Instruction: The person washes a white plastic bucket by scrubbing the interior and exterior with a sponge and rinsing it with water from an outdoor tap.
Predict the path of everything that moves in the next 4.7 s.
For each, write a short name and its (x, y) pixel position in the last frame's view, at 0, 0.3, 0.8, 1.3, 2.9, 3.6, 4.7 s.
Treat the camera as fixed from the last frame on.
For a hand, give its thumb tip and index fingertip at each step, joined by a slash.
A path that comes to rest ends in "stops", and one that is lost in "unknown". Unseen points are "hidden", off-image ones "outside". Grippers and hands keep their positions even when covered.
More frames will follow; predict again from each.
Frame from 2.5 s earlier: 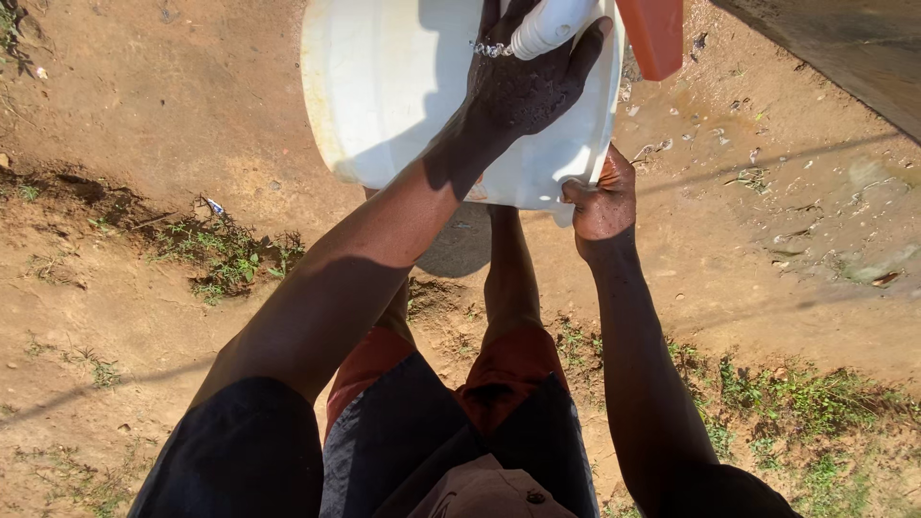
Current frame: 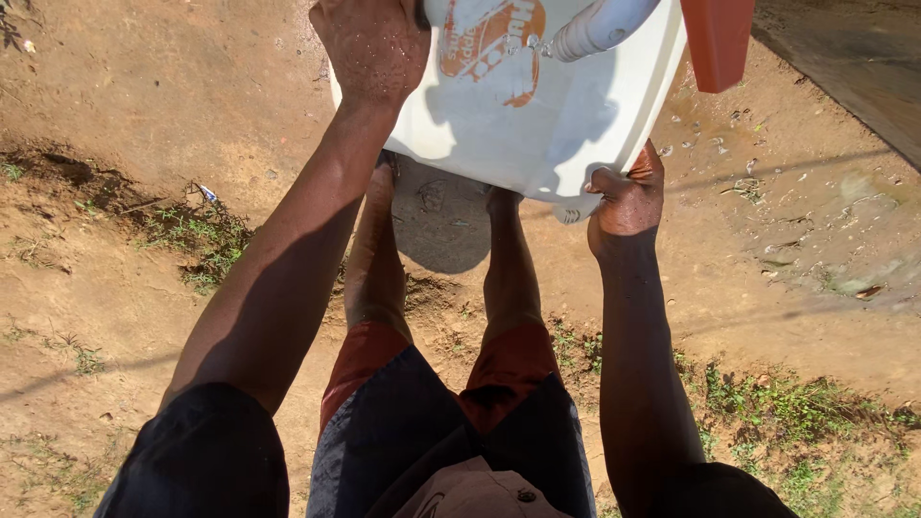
white plastic bucket: (507, 83) (596, 99) (596, 120) (568, 123) (540, 80) (508, 31) outside
left hand: outside (466, 24)/outside (536, 15)/outside (586, 69)/(643, 53) outside outside outside
right hand: (601, 182)/(608, 139) (644, 216)/(664, 184) (644, 266)/(647, 227) (605, 266)/(604, 219) (601, 189)/(588, 164) (726, 7)/(706, 20) outside

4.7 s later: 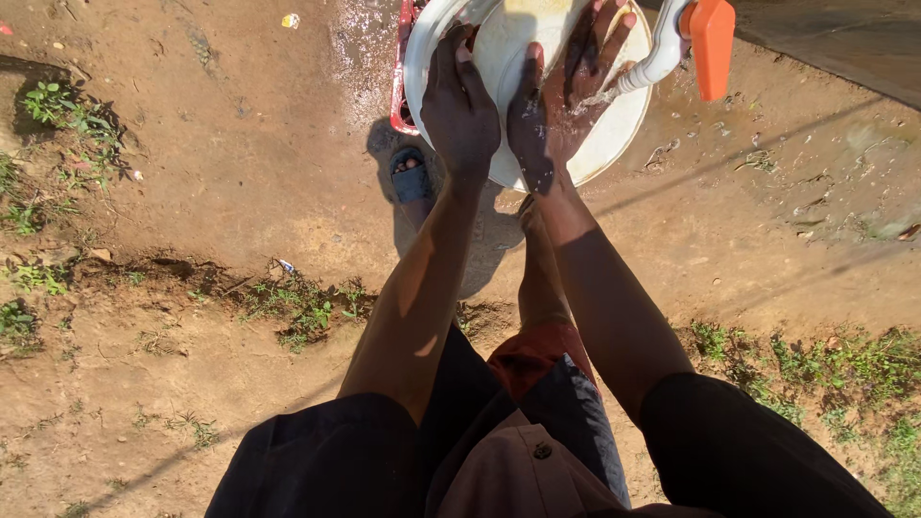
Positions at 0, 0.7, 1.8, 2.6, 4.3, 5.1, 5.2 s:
white plastic bucket: (525, 79) (529, 81) (538, 79) (536, 87) (592, 90) (620, 105) (608, 109)
left hand: (458, 55)/(467, 25) (455, 52)/(466, 25) (440, 64)/(451, 30) (452, 48)/(455, 31) unknown
right hand: (512, 60)/(535, 9) (521, 51)/outside (471, 104)/(479, 36) (552, 10)/(540, 10) (679, 77)/(729, 80) (729, 165)/(709, 149) (720, 165)/(699, 154)

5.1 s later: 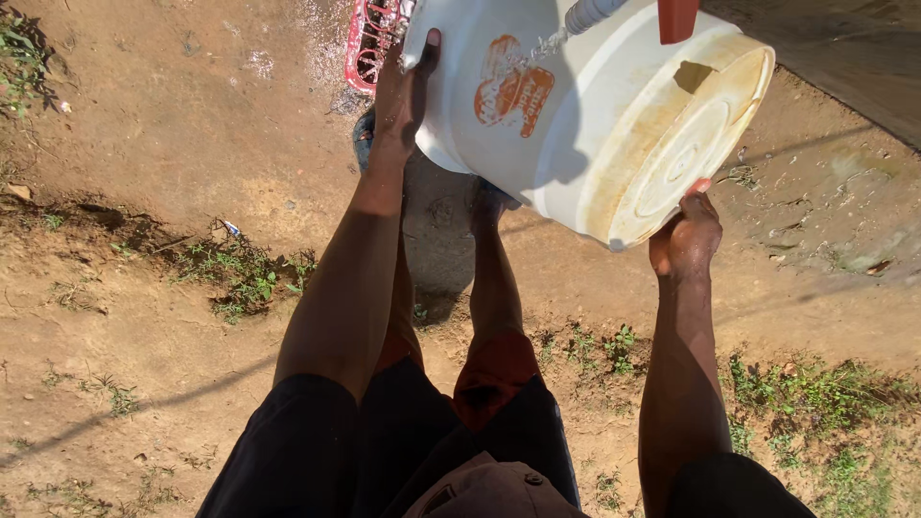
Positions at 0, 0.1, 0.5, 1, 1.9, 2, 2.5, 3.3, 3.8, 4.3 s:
white plastic bucket: (583, 108) (569, 111) (476, 90) (473, 90) (468, 93) (471, 92) (464, 75) (453, 88) (498, 100) (517, 77)
left hand: (435, 39)/(406, 26) (423, 78)/(420, 56) (421, 146)/(413, 66) (421, 98)/(415, 58) (435, 174)/(428, 172) (433, 160)/(436, 154) outside (398, 170)/(396, 174) (436, 35)/(435, 64) (450, 155)/(454, 86)
right hand: (687, 189)/(672, 168) (679, 187)/(661, 172) (589, 53)/(600, 25) unknown

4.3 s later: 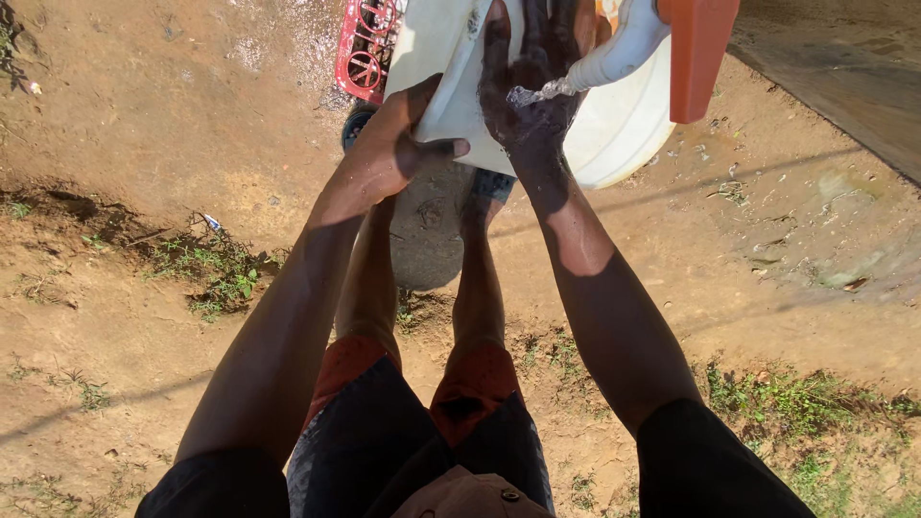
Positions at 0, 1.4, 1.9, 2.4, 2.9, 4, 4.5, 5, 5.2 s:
white plastic bucket: (535, 79) (524, 96) (537, 94) (550, 99) (529, 99) (510, 96) (497, 74) (480, 48) (465, 54)
left hand: (465, 157)/(471, 86) outside (568, 86)/(554, 39) (553, 69)/outside (460, 31)/(454, 81) outside/(428, 17) (513, 105)/(509, 45) (436, 24)/outside (407, 26)/outside
right hand: (496, 60)/(512, 16) (479, 69)/(492, 22) (485, 69)/(499, 42) (532, 36)/(562, 12) (593, 41)/(609, 44) (503, 87)/(528, 37) (536, 29)/(556, 21) (550, 41)/(584, 11) (558, 49)/(586, 16)

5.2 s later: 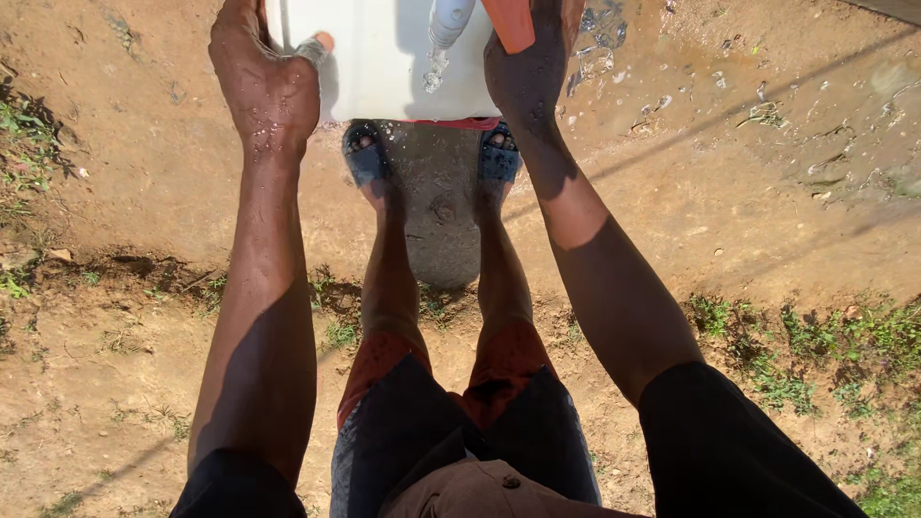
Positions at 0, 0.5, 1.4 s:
white plastic bucket: (403, 50) (483, 73) (432, 28)
left hand: (325, 39)/outside (499, 114)/(515, 106) (450, 83)/(453, 66)
right hand: (512, 20)/outside (577, 158)/(583, 126) outside

